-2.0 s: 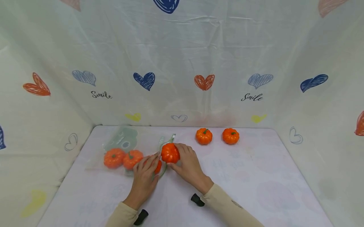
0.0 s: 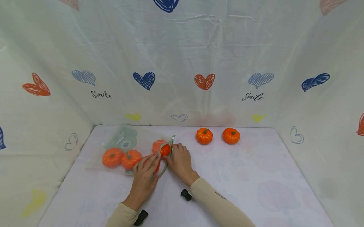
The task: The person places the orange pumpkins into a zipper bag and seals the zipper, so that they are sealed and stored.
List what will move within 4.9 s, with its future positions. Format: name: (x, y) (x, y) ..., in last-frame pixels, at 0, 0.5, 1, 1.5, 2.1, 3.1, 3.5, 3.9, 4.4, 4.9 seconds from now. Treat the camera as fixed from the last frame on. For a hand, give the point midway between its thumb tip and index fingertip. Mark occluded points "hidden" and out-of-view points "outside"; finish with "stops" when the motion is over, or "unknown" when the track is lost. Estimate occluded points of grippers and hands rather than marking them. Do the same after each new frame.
small orange pumpkin: (231, 136) (231, 136) (231, 136) (231, 136) (231, 136) (230, 135) (230, 134) (229, 136) (222, 141) (213, 146)
right hand: (165, 153) (163, 155) (178, 152) (203, 147) (222, 144) (226, 138) (226, 135) (226, 137) (219, 143) (209, 149)

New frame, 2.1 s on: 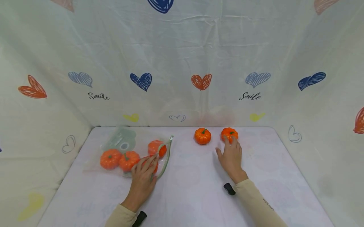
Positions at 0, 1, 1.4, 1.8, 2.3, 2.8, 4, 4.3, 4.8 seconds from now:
small orange pumpkin: (229, 135) (228, 135) (228, 134) (227, 136) (220, 141) (211, 146) (177, 156) (172, 157) (167, 156)
right hand: (220, 144) (224, 138) (225, 135) (224, 137) (218, 143) (208, 149) (172, 160) (167, 160) (162, 160)

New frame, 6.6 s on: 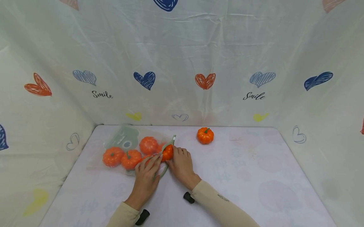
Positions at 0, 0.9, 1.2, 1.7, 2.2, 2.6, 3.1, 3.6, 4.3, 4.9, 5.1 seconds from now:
small orange pumpkin: (166, 152) (159, 149) stops
small orange pumpkin: (205, 136) (205, 136) (205, 136) (205, 136) (205, 135) (204, 135) (205, 135) (205, 135) (198, 145) (182, 156) (178, 158)
right hand: (167, 154) (165, 153) (169, 153) (188, 147) (200, 140) (199, 138) (199, 137) (199, 138) (193, 147) (178, 159) (173, 161)

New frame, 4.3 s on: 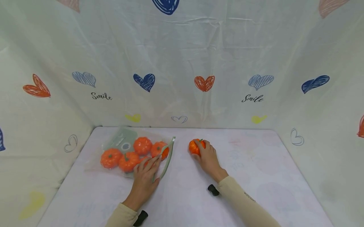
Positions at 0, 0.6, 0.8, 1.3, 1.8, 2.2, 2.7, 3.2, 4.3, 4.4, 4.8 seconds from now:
small orange pumpkin: (197, 147) (181, 158) (177, 160) (170, 159) (167, 158) (167, 159) (167, 160) (164, 157) (161, 153) (161, 153) (160, 151)
right hand: (192, 149) (177, 161) (172, 162) (164, 162) (160, 161) (161, 163) (168, 163) (166, 159) (165, 155) stops

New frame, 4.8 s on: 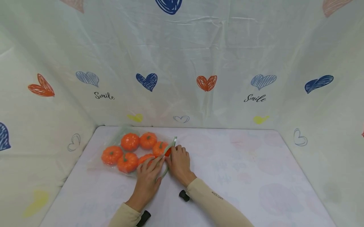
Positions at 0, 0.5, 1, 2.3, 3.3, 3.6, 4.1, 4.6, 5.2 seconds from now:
left hand: (160, 170) (165, 171) (169, 171) (173, 139) (177, 139) (177, 139) (176, 141) stops
right hand: (166, 155) (171, 155) (175, 155) (179, 145) (179, 143) (179, 144) (177, 143) stops

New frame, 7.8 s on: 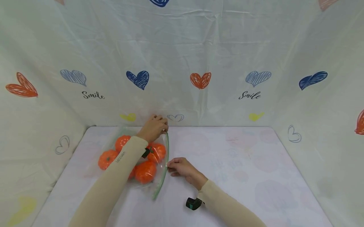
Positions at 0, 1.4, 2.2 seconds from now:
left hand: (164, 133) (157, 127) (159, 128)
right hand: (164, 169) (168, 189) (169, 194)

